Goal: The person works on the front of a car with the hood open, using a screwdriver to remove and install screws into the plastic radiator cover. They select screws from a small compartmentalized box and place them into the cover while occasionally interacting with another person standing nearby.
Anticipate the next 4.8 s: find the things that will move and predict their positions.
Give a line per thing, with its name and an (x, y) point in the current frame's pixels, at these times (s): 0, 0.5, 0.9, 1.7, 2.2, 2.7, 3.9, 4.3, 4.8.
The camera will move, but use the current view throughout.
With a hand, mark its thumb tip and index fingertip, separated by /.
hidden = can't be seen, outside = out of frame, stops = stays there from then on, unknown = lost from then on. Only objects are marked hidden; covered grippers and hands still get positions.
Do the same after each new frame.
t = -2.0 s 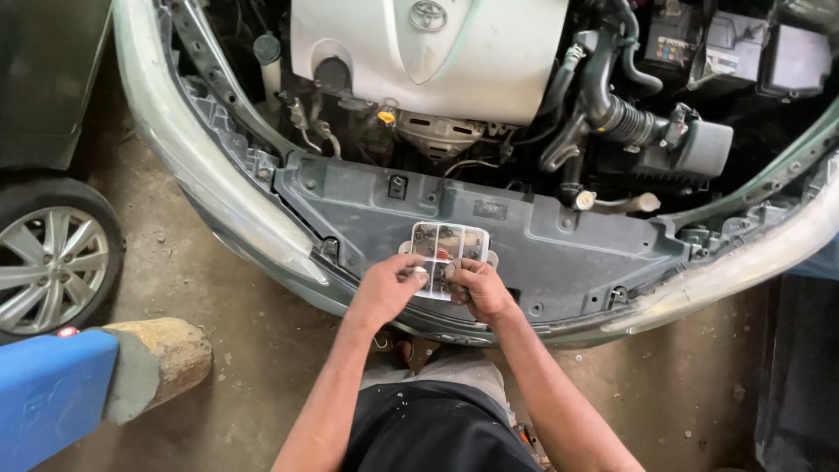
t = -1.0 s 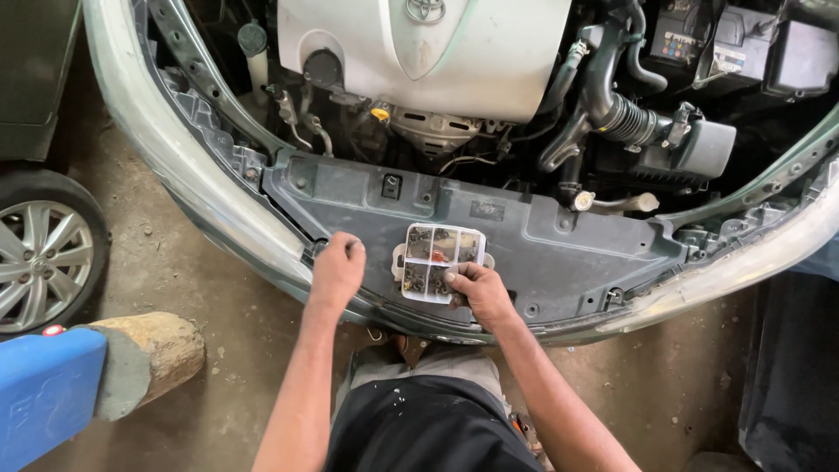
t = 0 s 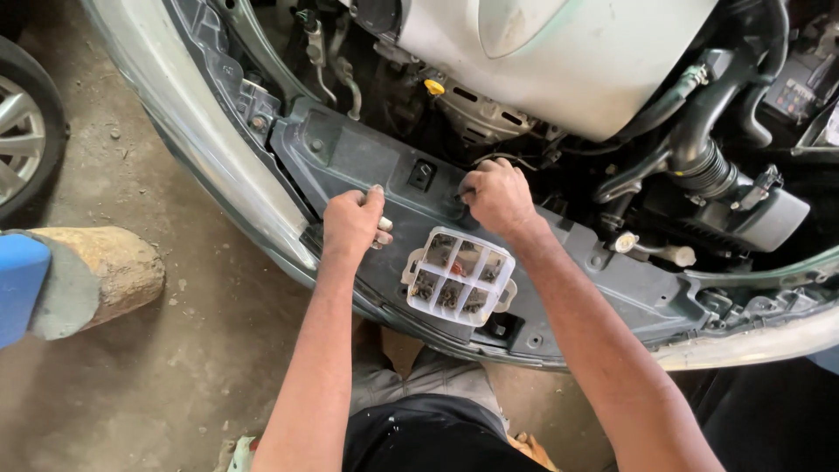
left hand: (380, 185)/(381, 212) (381, 187)/(384, 216) (380, 188)/(381, 215) (375, 187)/(380, 215) (377, 190)/(379, 218) (377, 187)/(379, 215) (383, 193)/(380, 222) (381, 190)/(381, 217) (379, 204)/(381, 232)

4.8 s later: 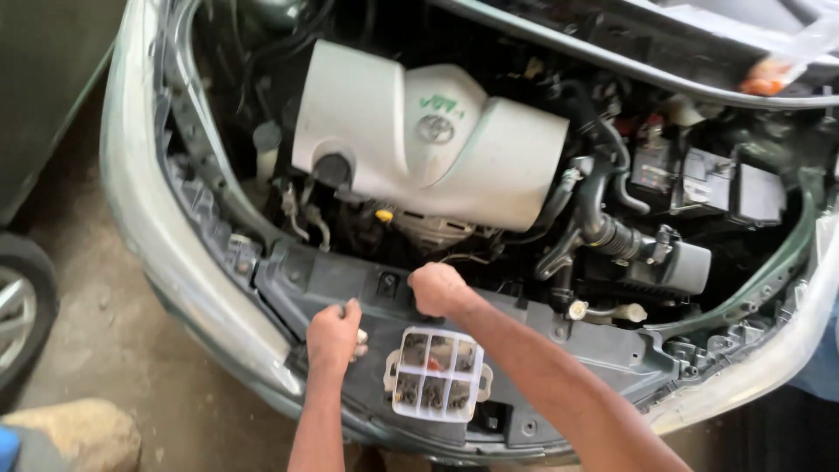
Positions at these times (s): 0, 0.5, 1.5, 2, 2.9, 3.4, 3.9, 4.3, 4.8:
screwdriver with dark handle: hidden hidden hidden outside (437, 252) (420, 328) (421, 325) (416, 303) (440, 303)
left hand: (356, 299)/(359, 325) (357, 284)/(362, 308) unknown
right hand: (428, 301)/(421, 294) (423, 286)/(425, 286) (424, 145)/(428, 132) outside (455, 294)/(461, 249) (433, 355)/(439, 327) (430, 337)/(435, 312) (424, 312)/(422, 301) (455, 318)/(454, 304)

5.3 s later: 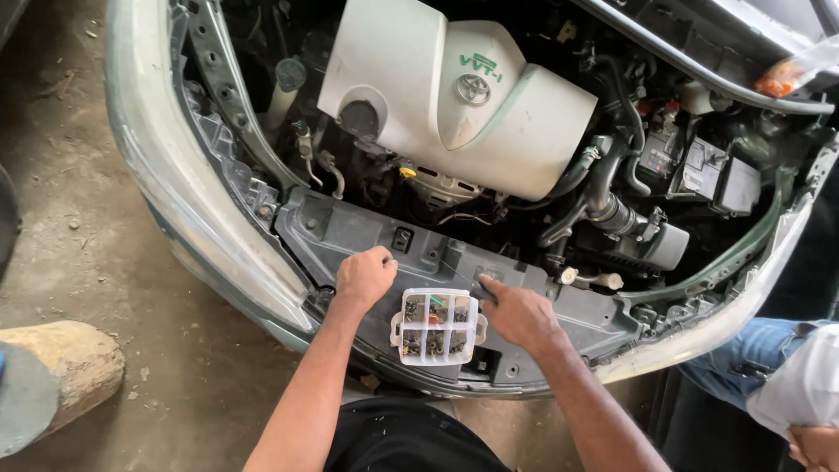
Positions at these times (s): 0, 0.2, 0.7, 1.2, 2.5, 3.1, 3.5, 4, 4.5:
screwdriver with dark handle: (480, 291) (479, 293) (481, 295) (480, 288) outside hidden hidden hidden hidden
left hand: (395, 262)/(389, 261) (393, 261)/(387, 262) (396, 263)/(388, 263) (397, 266)/(388, 267) (396, 270)/(389, 279) (398, 225)/(417, 221) (420, 213)/(452, 211) (419, 205)/(452, 215) (387, 233)/(392, 252)
right hand: (486, 303)/(487, 277) (484, 304)/(484, 277) (486, 303)/(485, 285) (481, 297)/(482, 287) outside (458, 240)/(453, 212) (456, 259)/(457, 232) (445, 254)/(442, 243) (457, 243)/(457, 239)

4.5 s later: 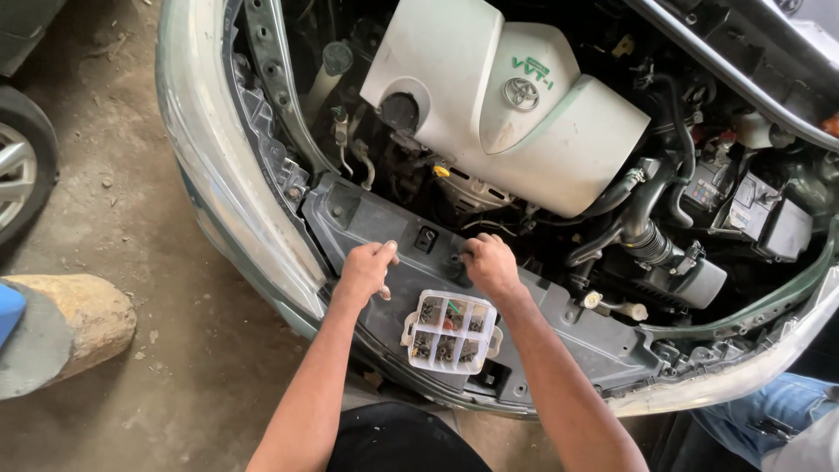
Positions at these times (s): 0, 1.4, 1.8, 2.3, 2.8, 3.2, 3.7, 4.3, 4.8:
small dark screw fastener: (463, 257) (458, 240) (489, 266) hidden hidden hidden hidden hidden hidden
left hand: (392, 245)/(396, 264) (394, 229)/(396, 251) stops
right hand: (464, 258)/(465, 254) (455, 248)/(462, 238) (484, 268)/(486, 262) (470, 305)/(476, 302) (471, 311)/(473, 304) (443, 313)/(446, 310) (468, 311)/(471, 305) (427, 321)/(428, 315) (427, 309)/(426, 306)

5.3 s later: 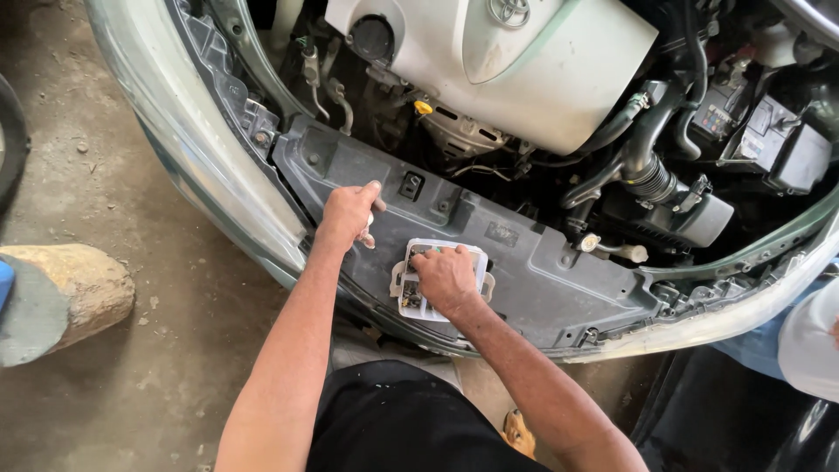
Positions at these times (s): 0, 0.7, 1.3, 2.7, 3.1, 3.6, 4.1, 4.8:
small dark plastic clip: hidden (424, 267) (452, 214) (444, 209) stops
right hand: (425, 276)/(420, 271) (424, 276)/(430, 271) (454, 218)/(452, 209) (445, 221)/(450, 203) (448, 221)/(446, 206) (451, 214)/(447, 210) (443, 222)/(446, 216) (444, 221)/(445, 210)

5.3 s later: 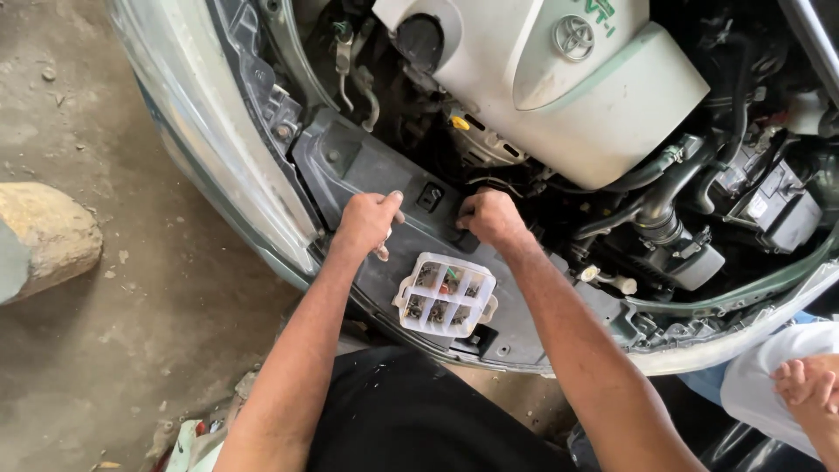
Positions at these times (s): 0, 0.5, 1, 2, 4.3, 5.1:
small dark plastic clip: (461, 218) (458, 219) (488, 210) hidden hidden hidden
left hand: (398, 191)/(399, 218) (394, 193)/(396, 220) (394, 192)/(396, 219) (409, 231)/(408, 249) unknown
right hand: (461, 225)/(462, 215) (460, 227)/(465, 221) (491, 216)/(490, 210) (501, 282)/(496, 267) (453, 355)/(457, 327) (467, 327)/(467, 319)

